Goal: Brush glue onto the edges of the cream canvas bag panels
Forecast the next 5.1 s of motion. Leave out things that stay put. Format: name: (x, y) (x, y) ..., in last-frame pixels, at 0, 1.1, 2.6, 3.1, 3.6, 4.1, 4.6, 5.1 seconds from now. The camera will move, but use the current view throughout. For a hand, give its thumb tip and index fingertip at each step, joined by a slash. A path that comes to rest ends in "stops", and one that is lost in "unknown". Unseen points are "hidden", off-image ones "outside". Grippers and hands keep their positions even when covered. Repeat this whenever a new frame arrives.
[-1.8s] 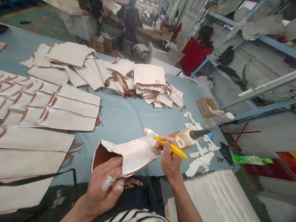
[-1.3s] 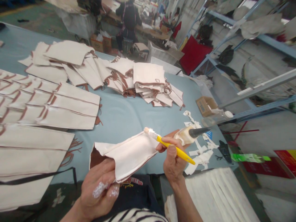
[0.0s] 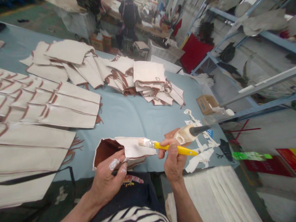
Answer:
yellow-handled glue brush: (167, 147) (164, 148) (159, 140) (159, 143) (157, 145) (153, 145) (153, 143) (163, 137)
cream canvas bag with brown trim: (124, 152) (118, 153) (119, 147) (119, 150) (118, 150) (117, 150) (116, 149) (120, 149)
left hand: (124, 162)/(130, 161) (128, 161)/(132, 161) (128, 155)/(132, 155) (129, 159)/(134, 158) (131, 160)/(137, 159) (129, 160)/(134, 163) (128, 161)/(133, 163) (133, 160)/(135, 164)
right hand: (172, 143)/(160, 146) (165, 143)/(154, 148) (160, 134)/(152, 141) (162, 137)/(152, 144) (156, 138)/(150, 146) (153, 138)/(148, 146) (154, 135)/(148, 144) (172, 129)/(163, 135)

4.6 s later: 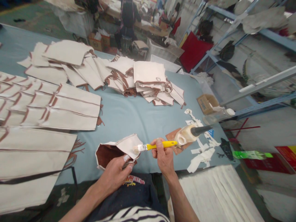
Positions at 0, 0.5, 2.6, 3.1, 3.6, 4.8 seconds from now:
yellow-handled glue brush: (156, 146) (166, 139) (158, 138) (162, 139) (184, 148) (181, 145)
cream canvas bag with brown trim: (119, 152) (122, 152) (116, 152) (121, 145) hidden (138, 146)
left hand: (132, 164)/(136, 165) (136, 163)/(138, 166) (106, 139)/(107, 143) (115, 133)/(114, 137) unknown
right hand: (157, 138)/(151, 146) (175, 131)/(166, 137) (162, 131)/(158, 136) (169, 134)/(163, 138) (192, 145)/(185, 148) (184, 140)/(181, 145)

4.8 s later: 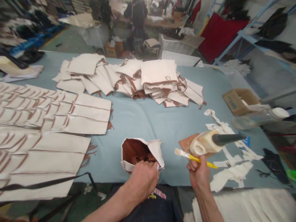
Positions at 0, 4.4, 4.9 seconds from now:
cream canvas bag with brown trim: (142, 155) hidden (65, 151)
cream canvas bag with brown trim: (102, 80) (108, 83) (131, 126)
left hand: (157, 172)/(157, 172) (112, 82)/(113, 84) (133, 119)/(134, 123)

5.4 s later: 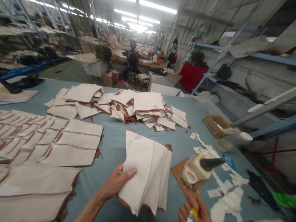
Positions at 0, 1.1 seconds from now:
cream canvas bag with brown trim: (145, 173) (141, 199)
left hand: (138, 170)/(138, 173) (148, 201)/(142, 212)

